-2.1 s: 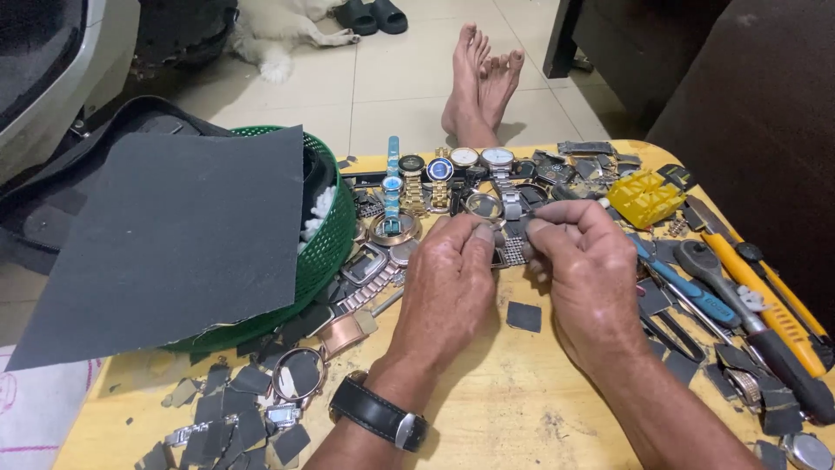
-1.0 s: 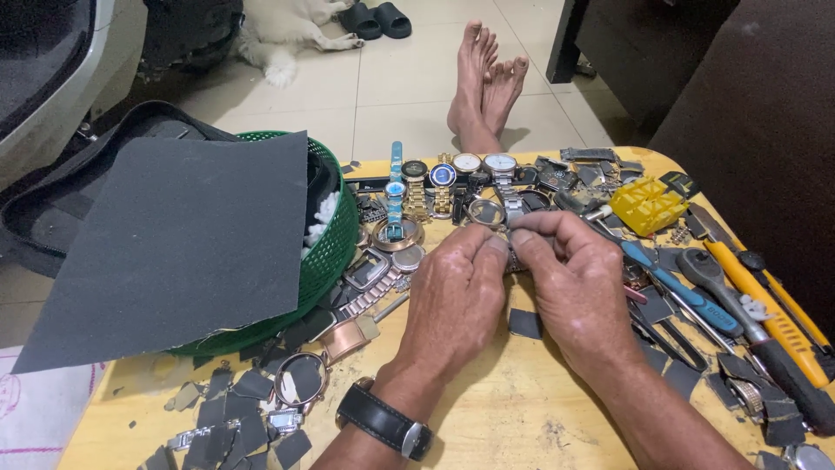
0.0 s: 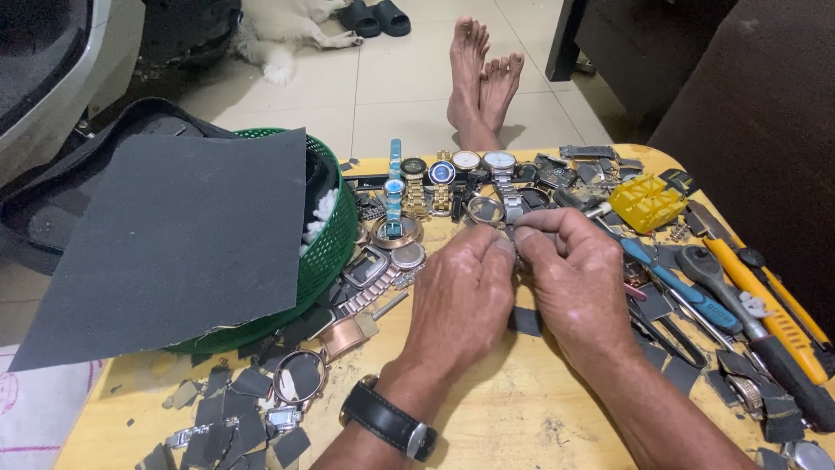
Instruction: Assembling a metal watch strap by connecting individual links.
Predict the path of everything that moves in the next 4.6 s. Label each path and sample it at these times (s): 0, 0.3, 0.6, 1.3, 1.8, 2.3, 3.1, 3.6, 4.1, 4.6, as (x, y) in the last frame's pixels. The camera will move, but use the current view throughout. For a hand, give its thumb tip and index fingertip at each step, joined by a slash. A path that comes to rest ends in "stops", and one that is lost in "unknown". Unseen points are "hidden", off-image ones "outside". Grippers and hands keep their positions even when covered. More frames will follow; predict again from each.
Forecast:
left hand: (489, 247)/(516, 271) (486, 242)/(513, 264) (487, 237)/(514, 253) (492, 242)/(521, 252) (500, 243)/(520, 264) (495, 241)/(525, 247) (494, 245)/(519, 247) (493, 243)/(517, 244) stops
right hand: (521, 239)/(515, 225) (519, 243)/(514, 230) (535, 228)/(532, 216) (529, 232)/(523, 217) (529, 233)/(521, 216) (520, 234)/(519, 219) (521, 231)/(520, 215) (522, 234)/(519, 218) (526, 228)/(525, 213) (532, 239)/(526, 224)

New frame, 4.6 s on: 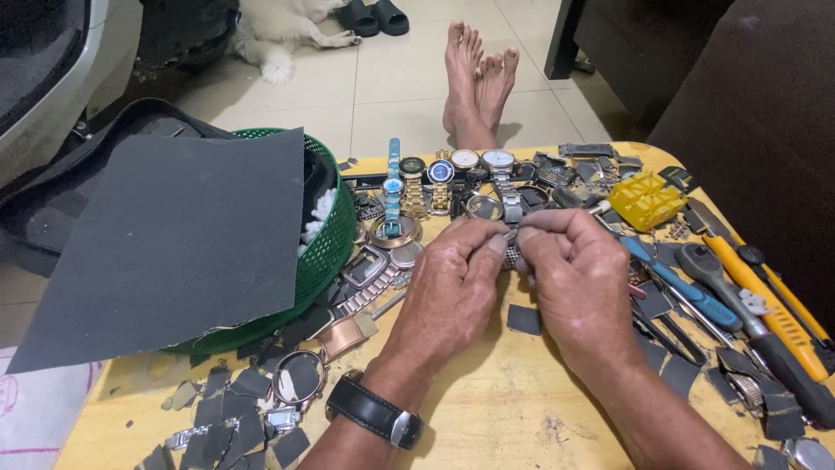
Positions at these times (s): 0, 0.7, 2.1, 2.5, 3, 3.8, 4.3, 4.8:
silver metal link watch: (513, 249) (505, 246) (489, 240) (495, 243) (507, 252) stops
left hand: (490, 244)/(518, 240) (492, 242)/(510, 246) (517, 242)/(505, 242) (485, 233)/(499, 240) (480, 236)/(509, 234) (492, 235)/(515, 237) (496, 240)/(518, 237) (488, 234)/(513, 228)
right hand: (530, 239)/(524, 224) (519, 243)/(511, 219) (515, 241)/(518, 213) (517, 248)/(513, 216) (537, 225)/(538, 205) (534, 222)/(538, 211) (525, 231)/(532, 215) (525, 238)/(528, 221)

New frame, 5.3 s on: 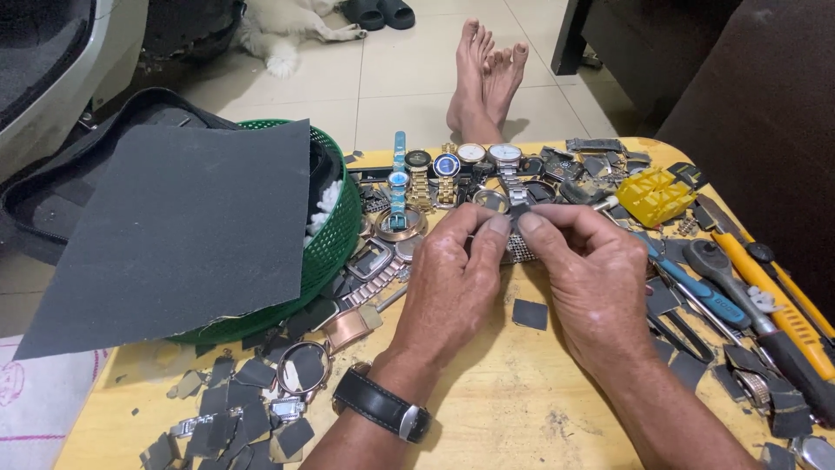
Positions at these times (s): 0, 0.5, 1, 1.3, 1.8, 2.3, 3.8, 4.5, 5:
silver metal link watch: (515, 245) (520, 250) (522, 252) (519, 251) (518, 248) (520, 246) (531, 252) (525, 250) (521, 250)
small dark sandpaper piece: (518, 214) (524, 228) (524, 231) (522, 232) (520, 230) (530, 223) (527, 225) stops
left hand: (491, 222)/(514, 232) (499, 229)/(517, 245) (504, 238)/(520, 254) (501, 233)/(517, 251) (499, 230)/(518, 248) (497, 225)/(516, 247) (517, 242)/(533, 249) (509, 237)/(526, 246) (502, 243)/(523, 238)
right hand: (521, 224)/(529, 209) (531, 236)/(531, 217) (537, 241)/(536, 222) (535, 243)/(533, 226) (532, 240)/(531, 226) (540, 229)/(543, 215) (541, 233)/(545, 217) (537, 235)/(540, 221) (537, 242)/(537, 227)

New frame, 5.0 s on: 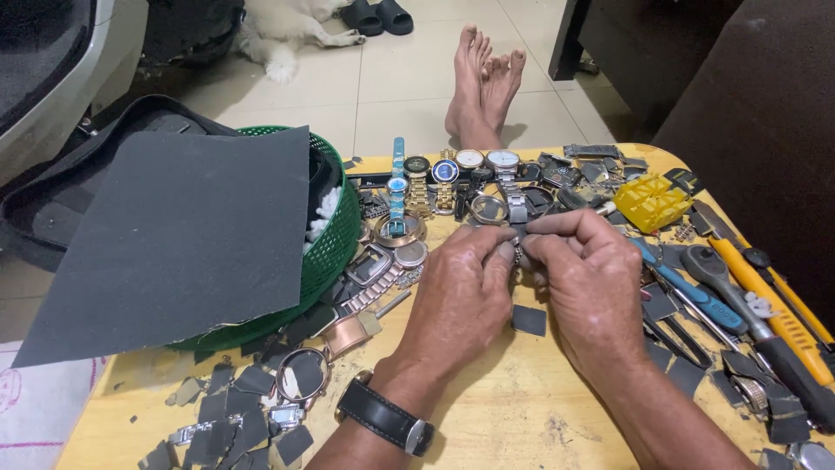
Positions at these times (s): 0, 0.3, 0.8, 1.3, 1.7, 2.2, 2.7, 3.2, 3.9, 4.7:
right hand: (534, 244)/(534, 229) (535, 244)/(531, 231) (534, 239)/(529, 224) (535, 239)/(532, 222) (534, 239)/(530, 222) (542, 238)/(540, 219) (532, 248)/(532, 231) (533, 243)/(535, 225) (528, 230)/(528, 211) (532, 234)/(525, 219)

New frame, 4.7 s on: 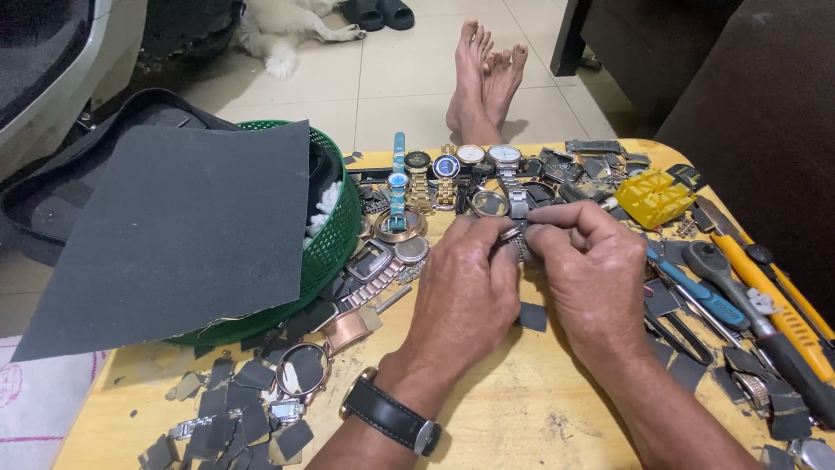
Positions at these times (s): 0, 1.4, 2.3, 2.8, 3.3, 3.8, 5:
right hand: (536, 232)/(529, 216) (542, 246)/(527, 228) (546, 234)/(538, 214) (541, 237)/(538, 218) (546, 229)/(550, 208) (545, 229)/(543, 208) (539, 223)/(539, 205)

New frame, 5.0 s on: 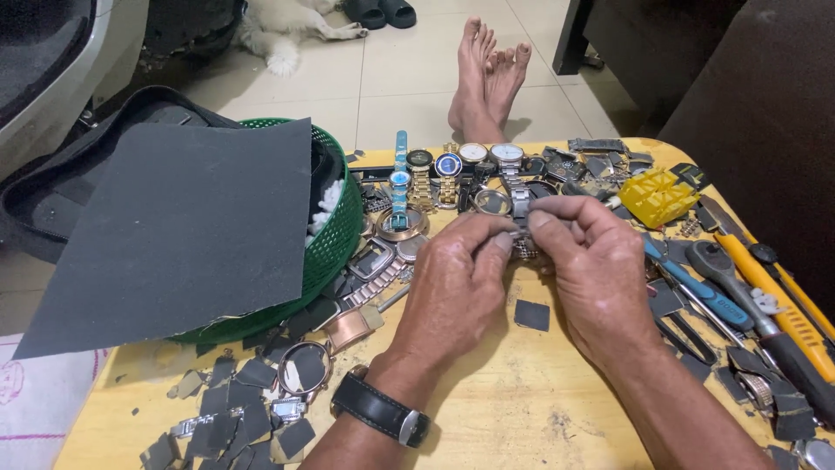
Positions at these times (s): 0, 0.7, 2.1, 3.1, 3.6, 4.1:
left hand: (501, 238)/(526, 229) (483, 236)/(509, 238) (494, 244)/(516, 261) (497, 237)/(512, 260) (485, 242)/(513, 253) (488, 240)/(514, 251)
right hand: (539, 222)/(539, 204) (527, 225)/(523, 202) (522, 231)/(520, 221) (523, 233)/(517, 214) (523, 234)/(516, 218) (524, 229)/(522, 214)

